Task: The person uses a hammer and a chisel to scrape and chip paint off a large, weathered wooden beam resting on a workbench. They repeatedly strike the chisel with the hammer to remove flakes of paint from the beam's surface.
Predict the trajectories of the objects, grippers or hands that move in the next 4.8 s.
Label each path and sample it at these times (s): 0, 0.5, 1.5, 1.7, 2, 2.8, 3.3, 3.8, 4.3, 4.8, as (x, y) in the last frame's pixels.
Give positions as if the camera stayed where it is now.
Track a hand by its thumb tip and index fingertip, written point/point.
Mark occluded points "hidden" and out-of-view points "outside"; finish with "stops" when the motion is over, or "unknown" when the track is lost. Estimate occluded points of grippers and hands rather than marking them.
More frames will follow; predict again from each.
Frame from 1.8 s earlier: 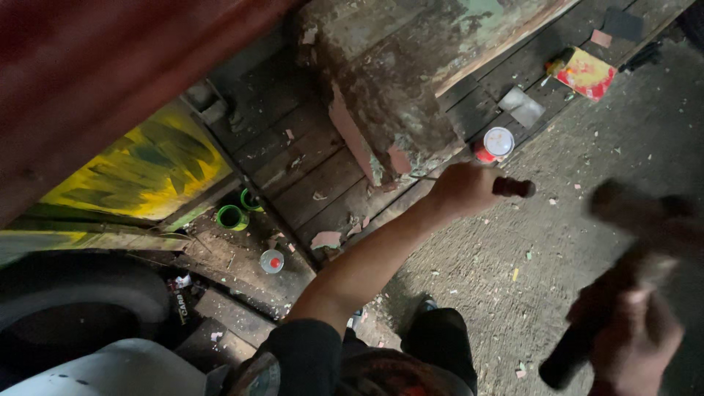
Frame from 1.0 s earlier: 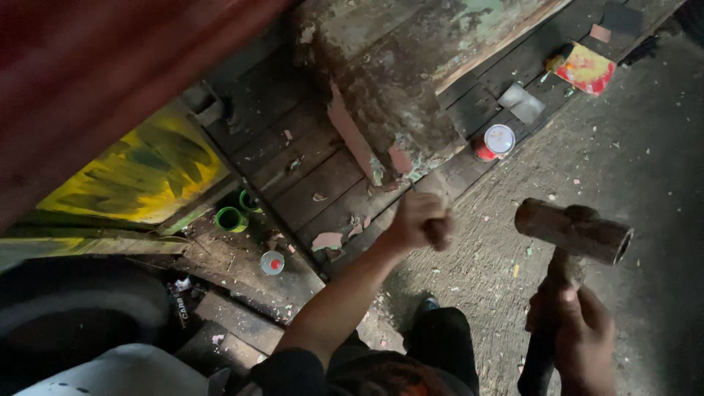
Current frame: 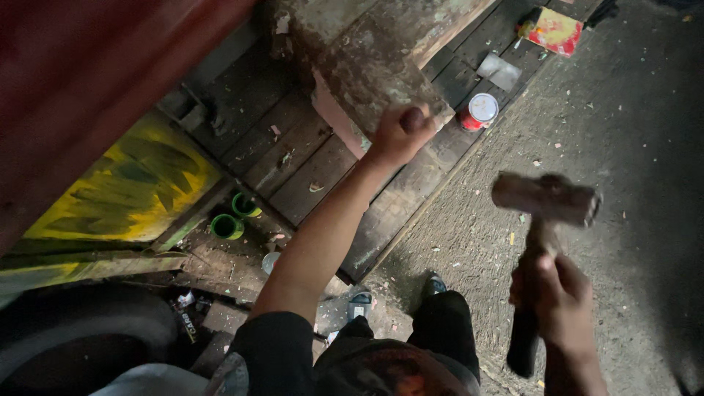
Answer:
metal-headed hammer with black grip: (542, 233) (551, 148) (517, 178) (539, 165) (569, 180) (571, 162) (559, 123) (574, 90) (582, 83) (588, 34)
red-handled chisel: (410, 121) (430, 106) (377, 148) (370, 160) (386, 162) (445, 150) (393, 115) (395, 91) (414, 16) (411, 19)
left hand: (438, 122)/(421, 135) (449, 106)/(430, 113) (392, 150)/(367, 155) (386, 168)/(370, 173) (402, 167)/(391, 172) (464, 148)/(449, 153) (409, 118)/(402, 120) (408, 89)/(399, 81) (428, 2)/(410, 6) (422, 3)/(421, 6)
right hand: (546, 252)/(526, 261) (539, 165)/(535, 189) (507, 192)/(510, 193) (534, 185)/(536, 180) (559, 198)/(554, 184) (557, 176)/(566, 181) (547, 135)/(547, 127) (570, 106)/(566, 99) (585, 101)/(585, 98) (589, 56)/(594, 54)

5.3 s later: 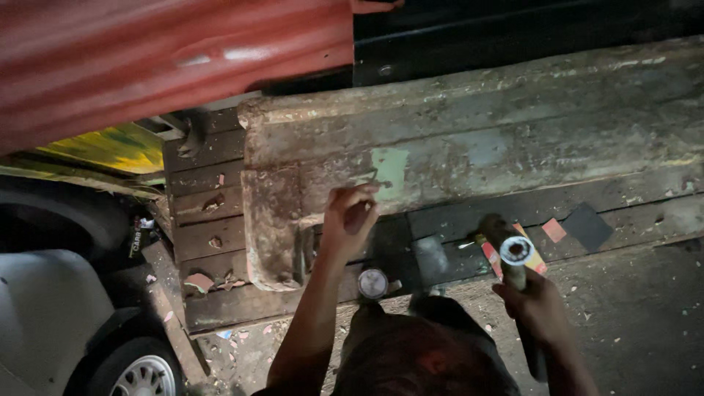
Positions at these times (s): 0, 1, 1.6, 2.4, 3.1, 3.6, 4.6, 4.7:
metal-headed hammer with black grip: (514, 272) (442, 142) (442, 150) (520, 150) (485, 200) (478, 203) (545, 200) (510, 201)
red-handled chisel: (355, 213) (370, 207) (360, 161) (396, 170) (409, 175) (404, 178) (426, 178) (423, 173)
left hand: (375, 207)/(369, 204) (390, 198)/(378, 193) (376, 155)/(376, 162) (405, 165)/(407, 168) (421, 173)/(420, 172) (414, 174)/(413, 171) (435, 171)/(429, 171) (431, 166)/(429, 166)
right hand: (496, 287)/(504, 287) (445, 164)/(447, 150) (442, 164)/(448, 151) (523, 173)/(516, 167) (485, 214)/(491, 190) (488, 223)/(492, 208) (544, 217)/(532, 208) (522, 221)/(525, 204)

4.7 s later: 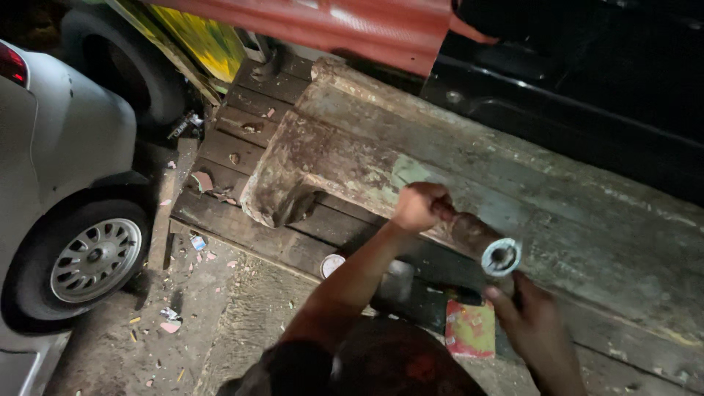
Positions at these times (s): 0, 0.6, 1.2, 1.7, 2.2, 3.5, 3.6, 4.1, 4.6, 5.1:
metal-headed hammer with black grip: (498, 277) (552, 271) (496, 241) (510, 251) (517, 255) (504, 252) (517, 255) (518, 256) (495, 265) (487, 275)
red-handled chisel: (438, 207) (442, 206) (439, 211) (437, 206) (437, 210) (440, 221) (438, 213) (426, 209) (422, 217) (402, 219)
left hand: (448, 206)/(447, 205) (451, 204)/(447, 200) (449, 213)/(442, 206) (446, 203)/(441, 201) (449, 211)/(443, 206) (454, 223)/(444, 211) (453, 224)/(440, 211) (437, 210)/(430, 207) (431, 218)/(426, 211) (413, 219)/(406, 218)
right hand: (497, 300)/(510, 288) (545, 281)/(529, 284) (496, 258)/(492, 273) (510, 272)/(501, 270) (517, 269)/(506, 280) (503, 268)/(494, 285) (517, 271)/(507, 279) (517, 273)/(506, 284) (491, 278)/(486, 270) (491, 291)/(480, 286)

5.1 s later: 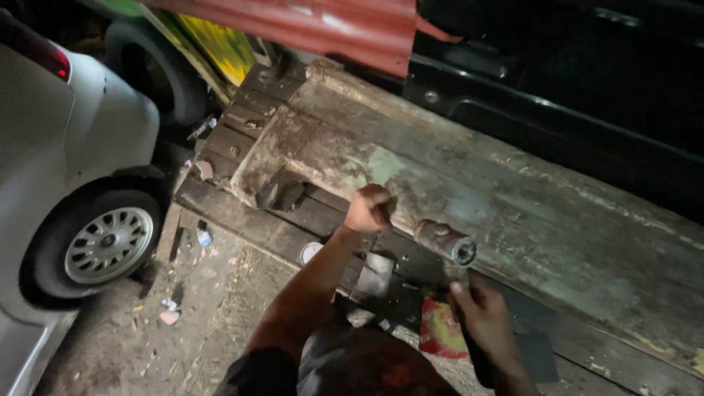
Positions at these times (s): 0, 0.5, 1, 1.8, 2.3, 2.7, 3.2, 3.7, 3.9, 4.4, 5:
metal-headed hammer with black grip: (455, 270) (472, 265) (444, 249) (428, 248) (469, 254) (512, 272) (522, 277) (521, 282) (521, 279) (501, 272) (496, 275)
red-handled chisel: (378, 211) (385, 204) (398, 212) (393, 218) (394, 210) (405, 208) (406, 223) (401, 211) (416, 232) (419, 248) (426, 233)
left hand: (388, 211)/(382, 210) (390, 205)/(386, 202) (406, 218)/(399, 210) (404, 223)/(402, 215) (407, 216)/(397, 208) (410, 209)/(410, 205) (409, 223)/(415, 220) (410, 211)/(415, 214) (423, 232)/(423, 227) (427, 257)/(427, 245) (439, 232)/(430, 225)
right hand: (457, 284)/(450, 281) (469, 275)/(462, 271) (444, 261)/(440, 263) (427, 259)/(433, 257) (469, 269)/(461, 282) (516, 289)/(503, 291) (527, 294)/(511, 293) (525, 300)/(516, 310) (525, 298)/(511, 295) (504, 292)/(495, 300) (498, 292)/(486, 291)

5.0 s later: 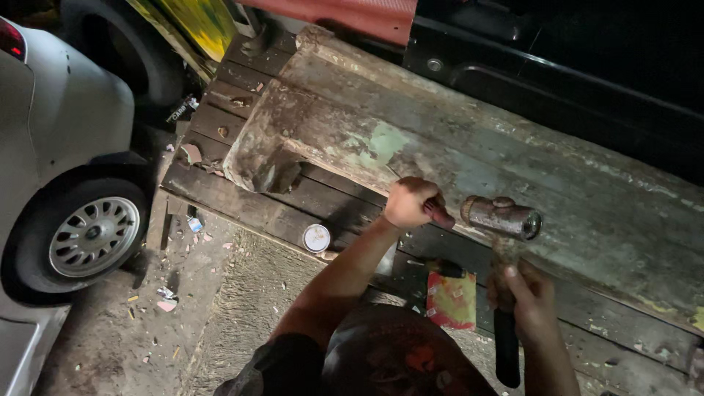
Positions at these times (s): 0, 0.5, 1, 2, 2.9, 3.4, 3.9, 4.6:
metal-headed hammer with black grip: (505, 249) (529, 244) (511, 245) (518, 233) (519, 248) (521, 250) (516, 231) (520, 242)
red-handled chisel: (431, 209) (438, 190) (432, 187) (422, 194) (437, 207) (432, 182) (438, 189) (430, 188)
left hand: (445, 207)/(435, 201) (446, 187)/(443, 184) (442, 189)/(432, 182) (432, 194)/(433, 192) (444, 204)/(436, 197) (434, 180)/(435, 176) (448, 185)/(441, 181) (439, 189)/(435, 186)
right hand: (508, 265)/(494, 264) (532, 261)/(521, 265) (512, 260)/(506, 255) (520, 246)/(504, 251) (524, 260)/(507, 263) (525, 263)/(510, 273) (509, 244)/(516, 255) (524, 259)/(510, 261)

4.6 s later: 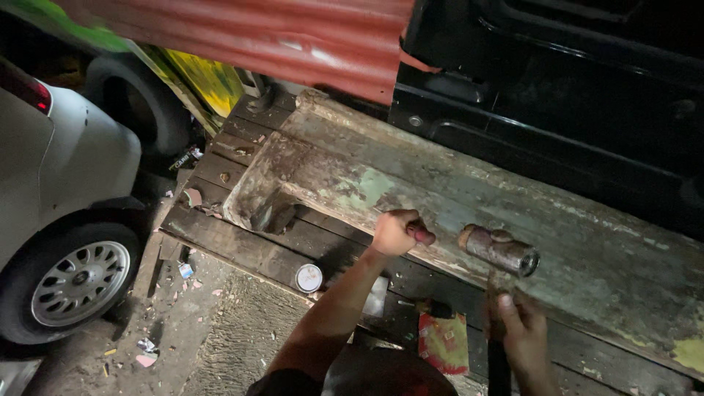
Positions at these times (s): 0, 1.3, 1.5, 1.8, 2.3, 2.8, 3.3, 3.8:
metal-headed hammer with black grip: (500, 282) (498, 273) (501, 270) (553, 287) (465, 281) (501, 299) (514, 274) (506, 275)
red-handled chisel: (415, 231) (405, 216) (407, 217) (415, 235) (409, 219) (418, 231) (414, 232) (407, 217)
left hand: (424, 231)/(420, 229) (412, 213)/(406, 216) (414, 216)/(412, 217) (421, 234)/(417, 230) (417, 220)/(418, 220) (419, 227)/(418, 227) (424, 232)/(419, 230) (418, 219)/(415, 217)
right hand: (506, 297)/(494, 301) (503, 287)/(488, 296) (505, 286)/(493, 299) (564, 308)/(544, 285) (473, 296)/(477, 289) (485, 298)/(478, 294) (520, 282)/(500, 283) (511, 283)/(496, 287)

